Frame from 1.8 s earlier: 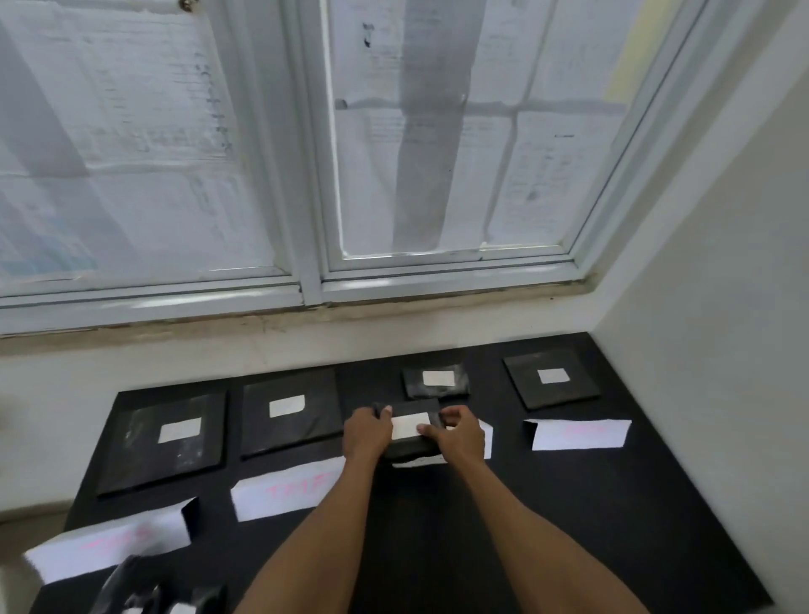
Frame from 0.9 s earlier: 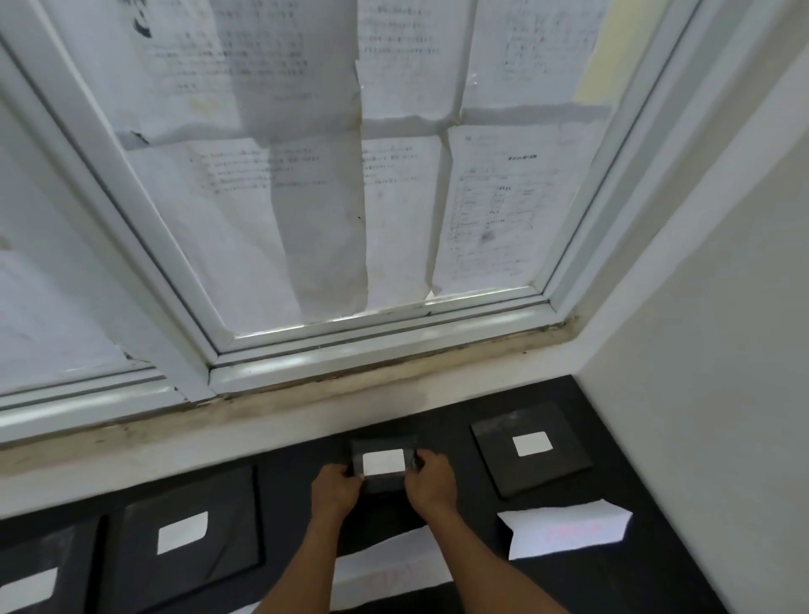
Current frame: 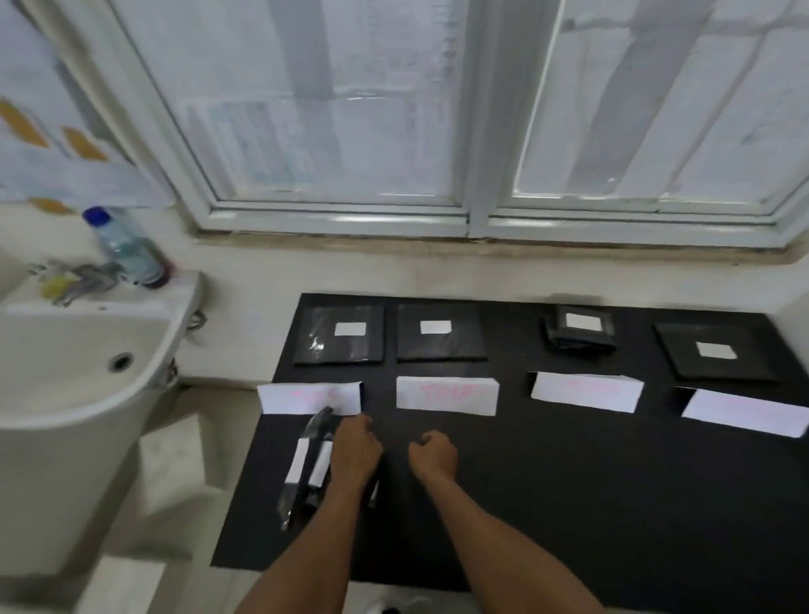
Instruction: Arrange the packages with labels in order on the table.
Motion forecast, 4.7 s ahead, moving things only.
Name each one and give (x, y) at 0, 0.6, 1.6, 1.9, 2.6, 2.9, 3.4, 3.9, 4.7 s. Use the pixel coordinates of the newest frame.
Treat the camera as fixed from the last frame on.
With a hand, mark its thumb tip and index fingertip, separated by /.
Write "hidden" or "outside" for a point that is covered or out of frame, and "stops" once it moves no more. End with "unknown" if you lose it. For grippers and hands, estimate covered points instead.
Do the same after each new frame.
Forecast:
small chunky black labelled package: hidden (374, 464) (437, 323) stops
tiny package covered by white label: (321, 463) (321, 463) (321, 463) (321, 463) (321, 463) (321, 463) (336, 467) (323, 462) (387, 414)
long plastic-wrapped labelled package: (300, 462) (300, 462) (300, 462) (300, 462) (316, 423) (307, 462) (316, 467) (310, 469) (319, 458)
left hand: (367, 439)/(372, 439) (366, 465)/(357, 449) (423, 325)/(423, 324) (424, 328)/(422, 329) (306, 425)/(301, 415) (292, 485)/(294, 484) (297, 492)/(298, 488) (297, 490)/(293, 484) (358, 426)/(363, 406)
right hand: (415, 442)/(421, 439) (384, 461)/(385, 451) (453, 322)/(457, 316) (451, 322)/(454, 320) (351, 441)/(361, 438) (310, 482)/(327, 497) (327, 489)/(331, 486) (324, 482)/(327, 469) (396, 433)/(398, 413)

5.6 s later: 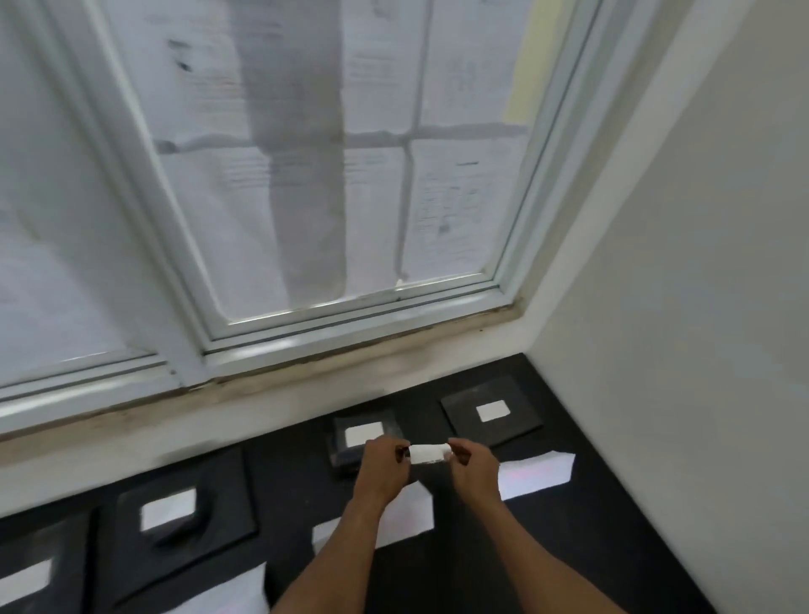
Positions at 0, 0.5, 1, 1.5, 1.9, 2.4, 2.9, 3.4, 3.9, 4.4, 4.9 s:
tiny package covered by white label: (429, 453) (488, 409) stops
left hand: (401, 454)/(411, 453) (473, 416)/(477, 404) (429, 430)/(436, 420) outside outside outside outside outside outside outside outside
right hand: (448, 459)/(447, 444) (505, 423)/(506, 399) (465, 428)/(475, 397) outside/(166, 598) outside outside outside outside outside outside outside

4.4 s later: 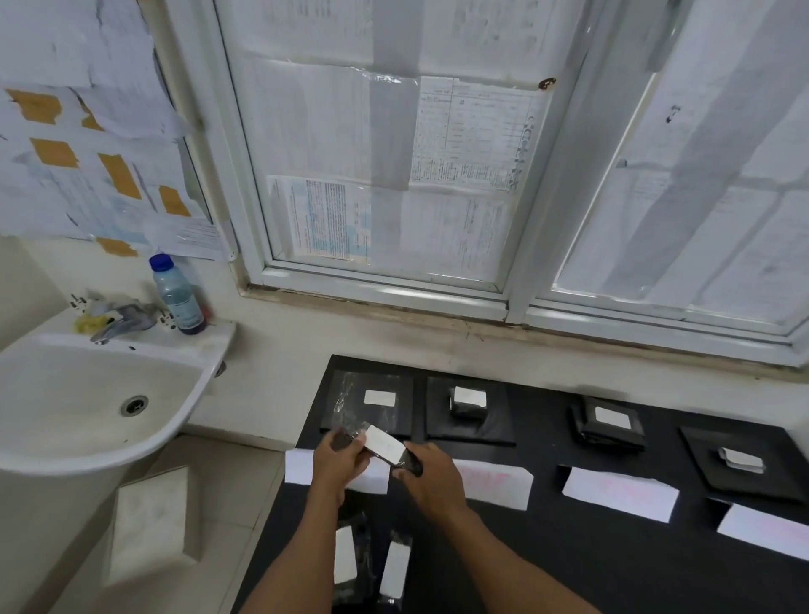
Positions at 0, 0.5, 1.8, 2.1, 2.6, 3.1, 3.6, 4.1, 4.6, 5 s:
long plastic-wrapped labelled package: (383, 447) (366, 409) stops
squarish plastic-wrapped labelled package: (349, 556) hidden (355, 560) (367, 537) (397, 468) (378, 425) (377, 379) stops
left hand: (365, 442)/(351, 432) (351, 403)/(341, 404) outside (364, 548)/(334, 505) (384, 480)/(390, 437) (362, 426)/(370, 404) (364, 377)/(367, 359) (362, 380)/(363, 362) (383, 446)/(393, 437) (380, 596)/(377, 576)
right hand: (394, 470)/(403, 444) (389, 416)/(392, 402) (360, 590)/(375, 572) (382, 566)/(383, 541) (400, 486)/(407, 462) (393, 430)/(388, 409) (393, 377)/(390, 361) (389, 381)/(391, 365) (414, 425)/(407, 420) (398, 585)/(420, 555)

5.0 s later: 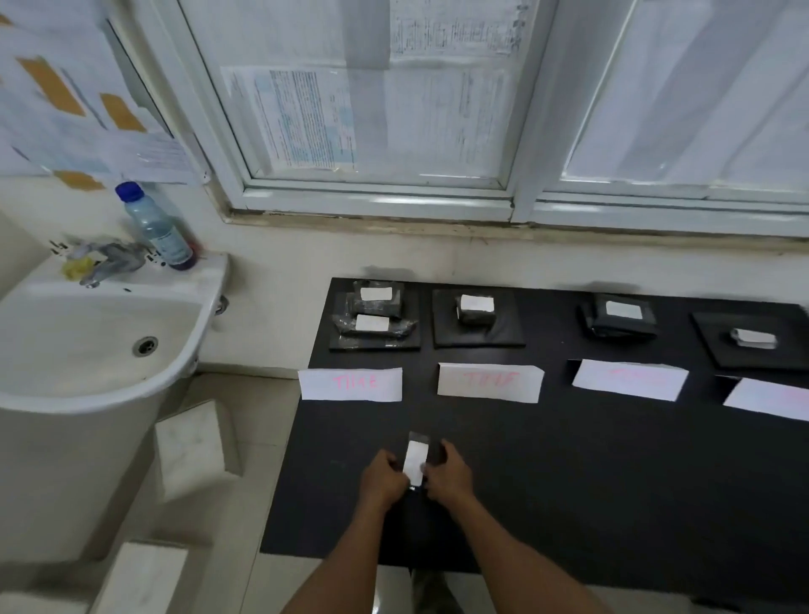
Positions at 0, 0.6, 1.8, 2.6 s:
small narrow black labelled package: (415, 462) (445, 427) (491, 314) (475, 319)
left hand: (404, 481)/(400, 466) (423, 451)/(439, 425) (475, 317)/(484, 303) (463, 312)/(463, 305)
right hand: (420, 471)/(438, 446) (461, 449)/(458, 422) (515, 318)/(509, 305) (506, 309)/(512, 300)

